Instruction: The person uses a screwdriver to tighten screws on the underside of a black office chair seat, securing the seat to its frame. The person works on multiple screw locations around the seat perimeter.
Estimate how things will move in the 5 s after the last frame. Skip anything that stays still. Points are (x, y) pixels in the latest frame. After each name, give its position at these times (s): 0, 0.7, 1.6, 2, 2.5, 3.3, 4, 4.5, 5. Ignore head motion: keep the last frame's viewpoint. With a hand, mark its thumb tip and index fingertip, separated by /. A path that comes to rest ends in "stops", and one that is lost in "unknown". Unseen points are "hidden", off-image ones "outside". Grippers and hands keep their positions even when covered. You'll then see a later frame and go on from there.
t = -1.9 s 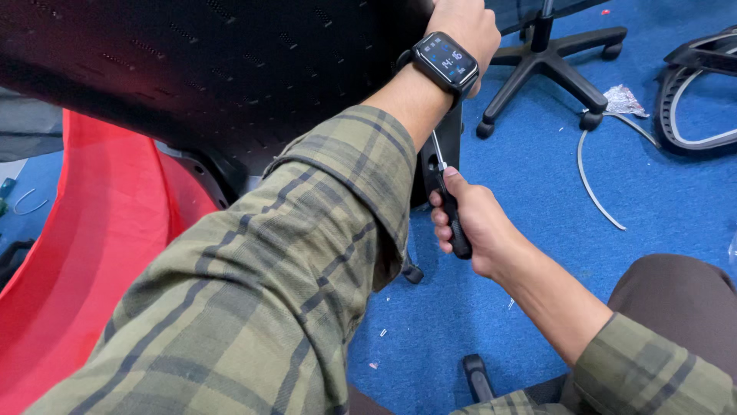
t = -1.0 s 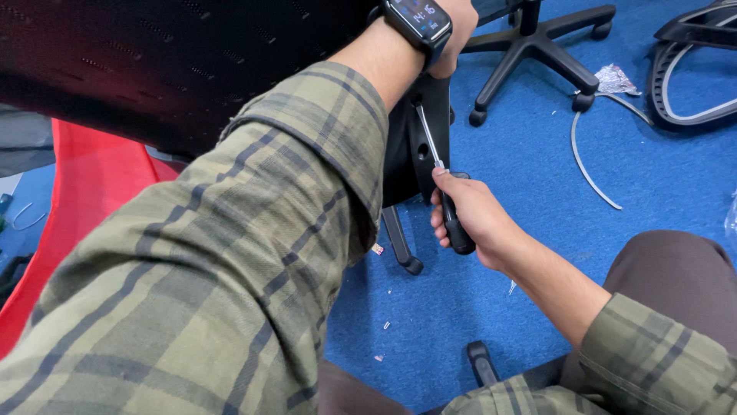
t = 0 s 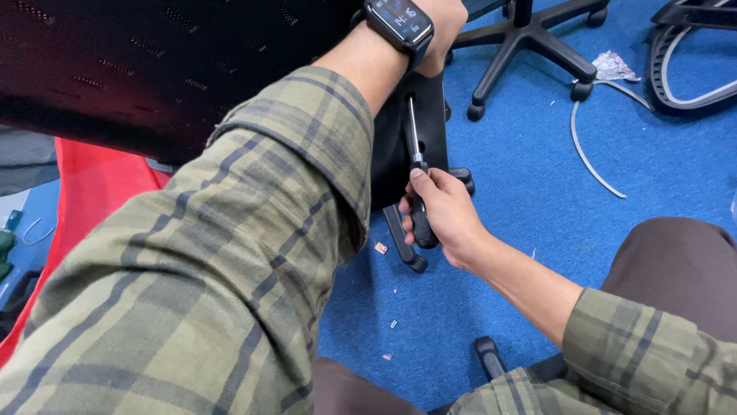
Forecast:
black-handled screwdriver: (419, 175) (439, 158) (437, 173) (428, 170) (430, 171) (420, 168) (419, 170) (422, 166) (416, 164)
black office chair: (196, 63) (211, 70) (231, 101) (240, 122) stops
left hand: (423, 56)/(424, 42) (426, 50)/(429, 39) (423, 83)/(414, 92) (413, 146)/(385, 131) (409, 146)/(388, 126) (410, 137)/(431, 161) (414, 143)/(430, 166) (403, 138)/(432, 154) (395, 135)/(440, 133)
right hand: (417, 170)/(410, 192) (428, 164)/(442, 182) (435, 156)/(425, 176) (435, 159)/(416, 178) (423, 167)/(418, 188) (418, 180)/(428, 150) outside outside (414, 201)/(437, 236)

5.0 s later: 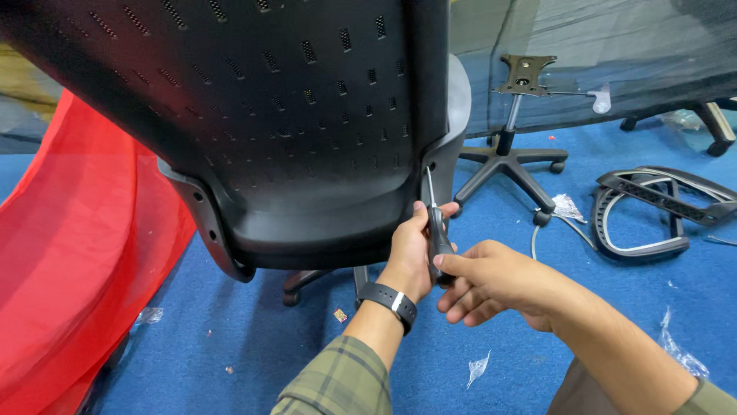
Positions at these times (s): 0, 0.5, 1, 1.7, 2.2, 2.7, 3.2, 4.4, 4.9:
black-handled screwdriver: (436, 226) (446, 226) (451, 221) (445, 223) (442, 224) (442, 226) (444, 225) (440, 221) (446, 215)
left hand: (419, 200)/(457, 208) (431, 192)/(428, 203) (449, 197)/(413, 180) (444, 200)/(412, 184) (443, 202)/(413, 183) (434, 203)/(412, 186) (430, 240)/(415, 251) (431, 243)/(425, 250) (436, 247)/(422, 250)
right hand: (436, 254)/(445, 291) (449, 233)/(441, 244) (460, 226)/(447, 234) (456, 214)/(434, 229) (450, 220)/(432, 234) (450, 222)/(432, 237) (452, 220)/(435, 235) (444, 210)/(424, 229) (437, 219)/(447, 248)

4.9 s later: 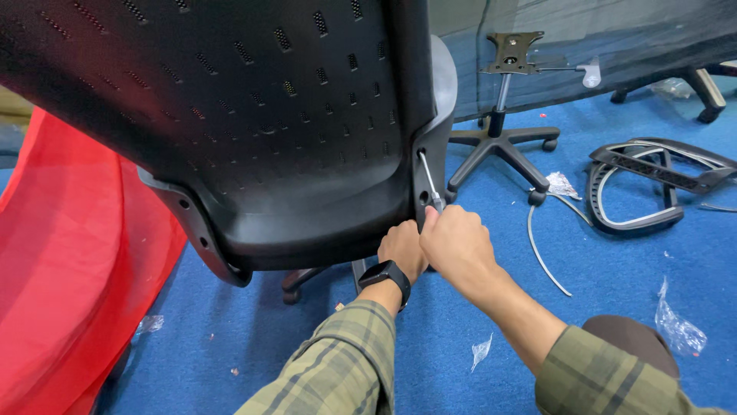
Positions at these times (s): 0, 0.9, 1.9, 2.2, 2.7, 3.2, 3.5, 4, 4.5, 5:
left hand: (431, 236)/(417, 241) (427, 235)/(424, 235) (431, 241)/(418, 239) (433, 239)/(424, 236) (427, 240)/(417, 234) (427, 238)/(420, 230) (427, 237)/(418, 227) (425, 239)/(415, 230) (423, 242)/(410, 238) (412, 235)/(409, 237)
right hand: (429, 209)/(441, 237) (425, 198)/(415, 210) (446, 204)/(455, 218) (444, 206)/(434, 227) (438, 215)/(456, 216) (449, 205)/(439, 222) (429, 207)/(431, 228) (451, 201)/(438, 216) (436, 214)/(450, 220) (441, 210)/(455, 215)

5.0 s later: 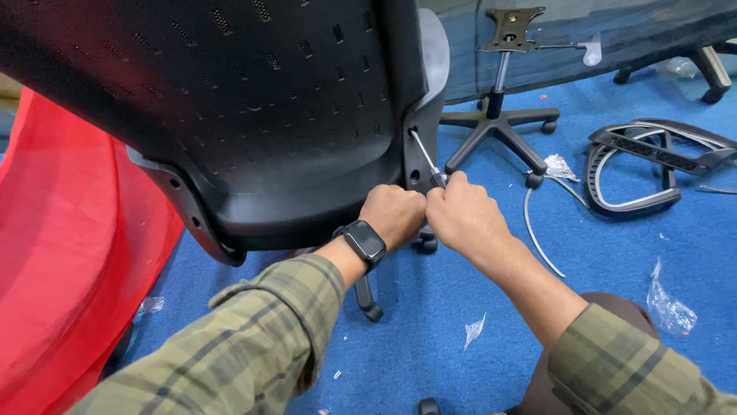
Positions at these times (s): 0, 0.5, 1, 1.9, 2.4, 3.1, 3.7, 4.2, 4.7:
black-handled screwdriver: (438, 180) (435, 186) (435, 188) (447, 181) (451, 167) (453, 177) (450, 186) (461, 192) (457, 197)
black office chair: (272, 127) (267, 129) (268, 129) (285, 122) (288, 119) (290, 117) (278, 124) (285, 124) (287, 128)
left hand: (412, 216)/(408, 218) (404, 209)/(399, 210) (403, 205)/(398, 205) (435, 177)/(409, 158) (436, 211)/(419, 204) (444, 193)/(434, 203) (432, 210)/(418, 221) (437, 215)/(422, 221) (437, 220)/(424, 225)
right hand: (440, 190)/(455, 195) (441, 201)/(451, 206) (441, 202)/(451, 205) (452, 174)/(437, 189) (455, 170)/(449, 186) (458, 173)/(443, 192) (444, 187)/(456, 203) (461, 186)/(451, 215) (450, 203)/(461, 216)

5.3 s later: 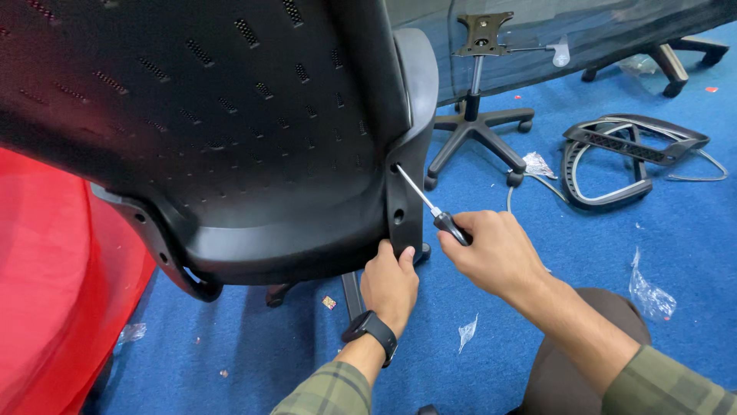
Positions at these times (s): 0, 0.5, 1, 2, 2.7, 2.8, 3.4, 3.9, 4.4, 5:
black-handled screwdriver: (443, 220) (464, 207) (443, 212) (440, 209) (441, 212) (440, 212) (439, 212) (437, 209) (438, 207) (443, 197)
black office chair: (244, 156) (252, 161) (260, 157) (260, 161) (256, 167) (255, 167) (257, 165) stops
left hand: (410, 247)/(397, 253) (426, 241)/(412, 247) (433, 227)/(418, 237) (435, 231)/(418, 240) (425, 238)/(418, 251) (423, 240)/(416, 251) (432, 243)/(420, 248) (434, 226)/(423, 240) (432, 227)/(422, 244) (429, 232)/(419, 240)
right hand: (443, 234)/(455, 238) (459, 221)/(469, 220) (438, 217)/(428, 230) (441, 219)/(444, 229) (443, 222)/(443, 230) (443, 222)/(443, 230) (443, 219)/(442, 228) (438, 219)/(436, 227) (439, 215)/(434, 230) (443, 212)/(456, 213)

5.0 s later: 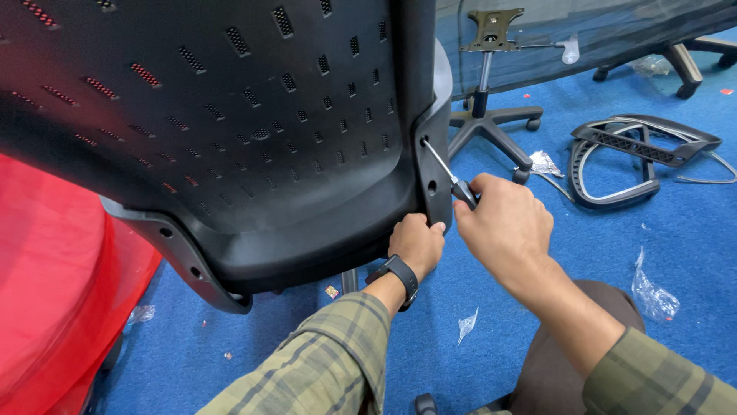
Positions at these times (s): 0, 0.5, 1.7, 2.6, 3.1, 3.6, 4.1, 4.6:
black-handled screwdriver: (461, 189) (451, 201) (459, 193) (464, 197) (466, 197) (467, 194) (463, 197) (459, 194)
right hand: (461, 204)/(473, 205) (458, 189)/(444, 213) (457, 201)/(468, 210) (468, 191)/(462, 210) (478, 189)/(458, 211) (468, 211)/(480, 213) (471, 186)/(457, 205) (455, 197)/(467, 212)

